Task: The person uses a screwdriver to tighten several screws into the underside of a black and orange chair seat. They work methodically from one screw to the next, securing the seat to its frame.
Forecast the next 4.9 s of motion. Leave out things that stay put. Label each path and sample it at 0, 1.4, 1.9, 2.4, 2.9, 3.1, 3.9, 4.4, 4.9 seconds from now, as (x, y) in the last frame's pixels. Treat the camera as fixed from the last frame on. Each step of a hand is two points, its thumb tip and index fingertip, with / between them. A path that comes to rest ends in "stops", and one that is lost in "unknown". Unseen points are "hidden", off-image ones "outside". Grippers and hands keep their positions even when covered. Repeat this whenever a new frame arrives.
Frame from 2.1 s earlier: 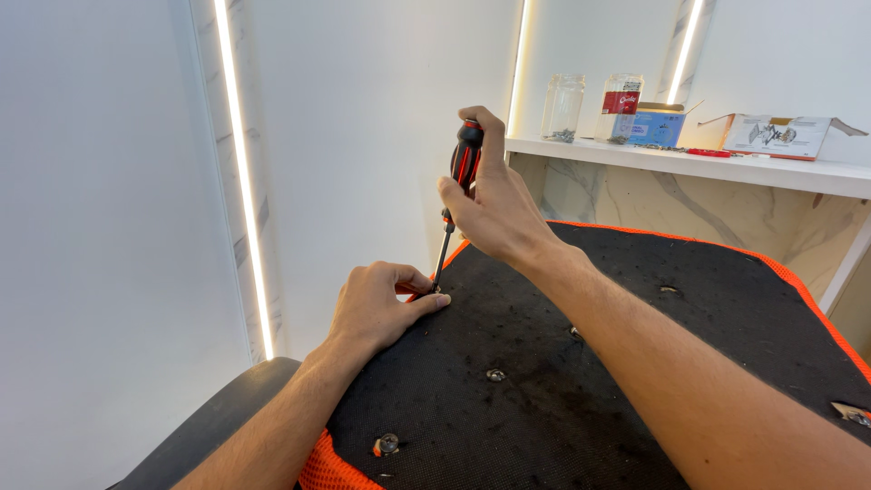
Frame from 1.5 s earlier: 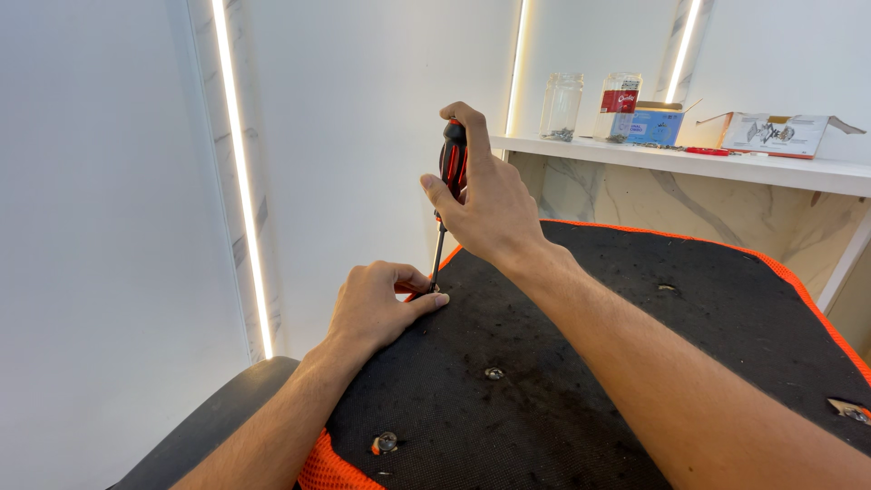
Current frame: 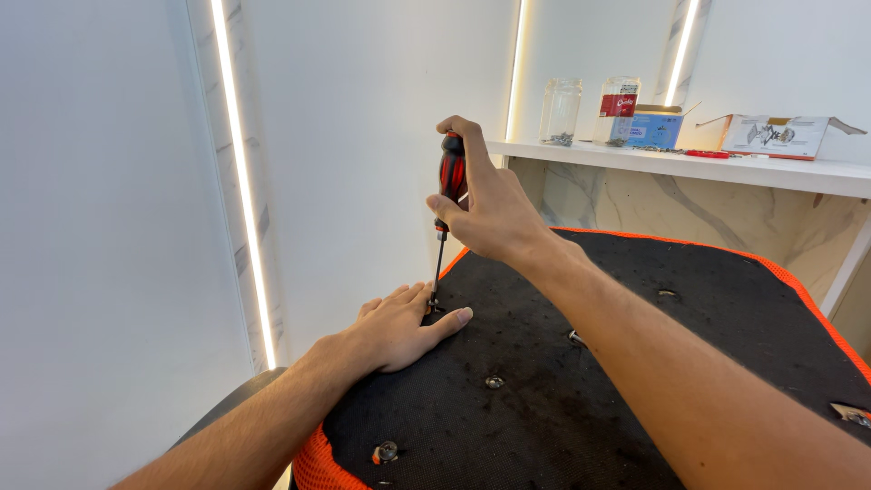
red and black screwdriver: (448, 199) (450, 195) (459, 192) (445, 196) (461, 202) (453, 203) (477, 210) (484, 212) (446, 212)
left hand: (463, 315)/(426, 289) (450, 297)/(441, 289) (447, 294)/(432, 277) (447, 298)/(438, 283) (454, 303)/(451, 288) (454, 301)/(451, 288) (448, 304)/(443, 292) stops
right hand: (429, 201)/(444, 127) (436, 199)/(452, 131) (445, 183)/(461, 109) (432, 193)/(443, 115) (441, 197)/(462, 127) (447, 201)/(449, 134) (469, 210)/(497, 150) (484, 200)/(506, 148) (438, 210)/(442, 149)

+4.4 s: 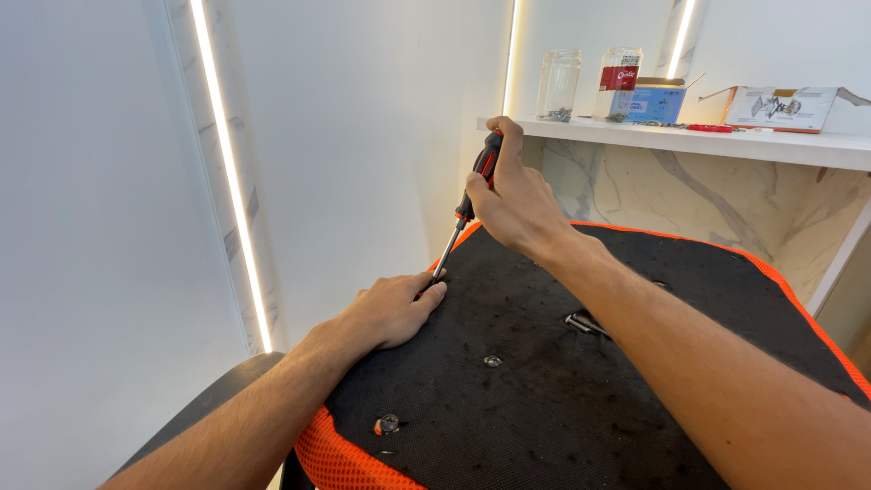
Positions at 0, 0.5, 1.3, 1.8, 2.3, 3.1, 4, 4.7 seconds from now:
red and black screwdriver: (475, 191) (435, 191) (453, 189) (464, 188) (460, 189) (445, 187) (450, 185) (461, 186)
left hand: (441, 288)/(438, 279) (443, 292)/(437, 280) (465, 316)/(420, 277) (463, 318)/(424, 279) (463, 318)/(423, 277) (469, 313)/(429, 272) (464, 307)/(433, 265) (463, 307)/(432, 270)
right hand: (475, 178)/(498, 122) (426, 189)/(430, 124) (442, 178)/(462, 122) (458, 178)/(468, 113) (445, 182)/(469, 114) (430, 177)/(444, 104) (444, 187)/(460, 113) (446, 175)/(466, 108)

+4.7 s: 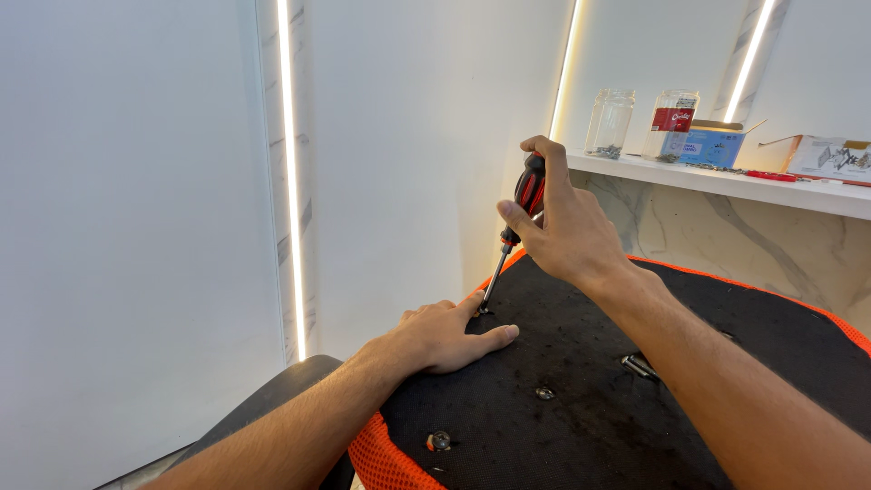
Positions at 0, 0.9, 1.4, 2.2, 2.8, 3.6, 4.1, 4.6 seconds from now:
left hand: (511, 334)/(479, 294) (510, 333)/(479, 295) (509, 332)/(466, 302) (508, 333)/(465, 310) (509, 332)/(466, 307) (510, 332)/(477, 299) stops
right hand: (508, 204)/(534, 142) (501, 211)/(531, 145) (505, 220)/(515, 140) (524, 237)/(541, 144) (510, 205)/(536, 149) (507, 215)/(526, 142) (508, 209)/(543, 152) (509, 212)/(527, 147)

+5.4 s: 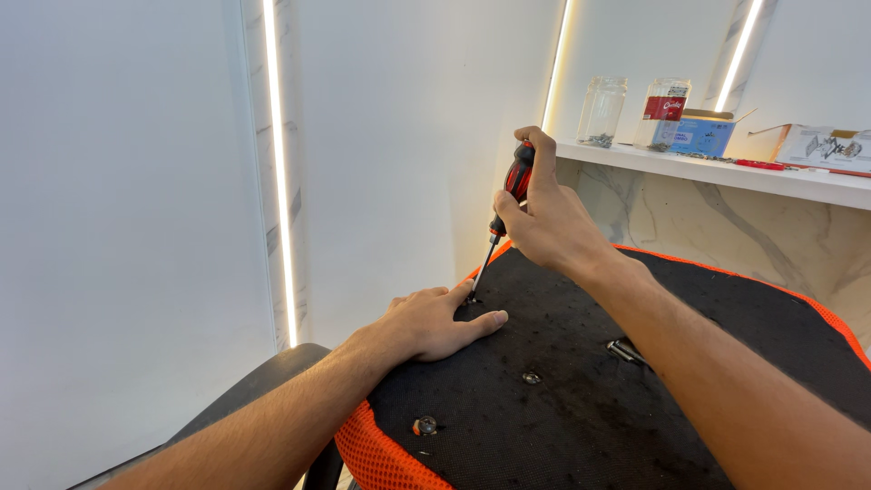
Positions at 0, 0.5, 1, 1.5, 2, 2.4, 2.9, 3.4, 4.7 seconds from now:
right hand: (500, 197)/(526, 134) (501, 204)/(539, 143) (498, 211)/(526, 135) (490, 202)/(523, 135) (488, 205)/(507, 132) (501, 205)/(535, 142) (498, 197)/(523, 133) (492, 207)/(528, 142) (500, 207)/(531, 144)

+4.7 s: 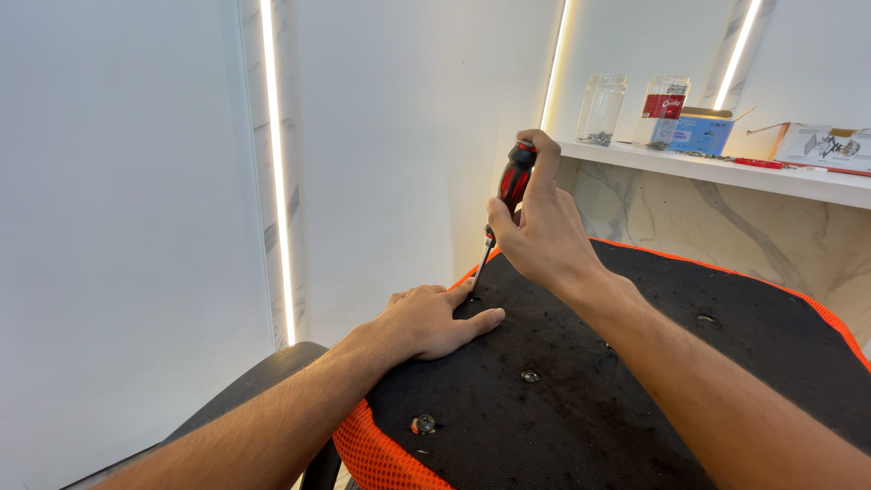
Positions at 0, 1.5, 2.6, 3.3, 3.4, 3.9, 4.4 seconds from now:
red and black screwdriver: (505, 204) (524, 211) (521, 210) (514, 207) (513, 206) (519, 210) (534, 216)
right hand: (499, 205)/(531, 141) (511, 200)/(544, 146) (514, 203)/(541, 147) (499, 197)/(530, 140) (507, 198)/(524, 134) (507, 202)/(539, 148) (523, 208)/(559, 160)

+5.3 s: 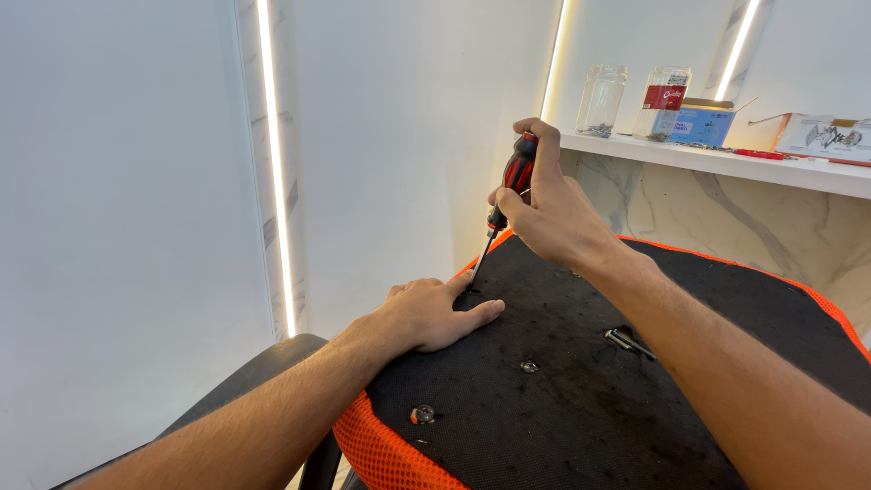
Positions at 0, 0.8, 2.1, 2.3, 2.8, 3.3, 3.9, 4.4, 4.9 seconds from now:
red and black screwdriver: (508, 199) (513, 199) (511, 199) (504, 198) (498, 198) (512, 200) (502, 199) (509, 200) (560, 229)
right hand: (496, 191)/(520, 123) (501, 195)/(524, 125) (502, 197)/(527, 137) (495, 198)/(519, 137) (483, 194)/(512, 135) (498, 195)/(528, 138) (492, 193)/(511, 139) (497, 196)/(515, 137) (560, 212)/(600, 173)

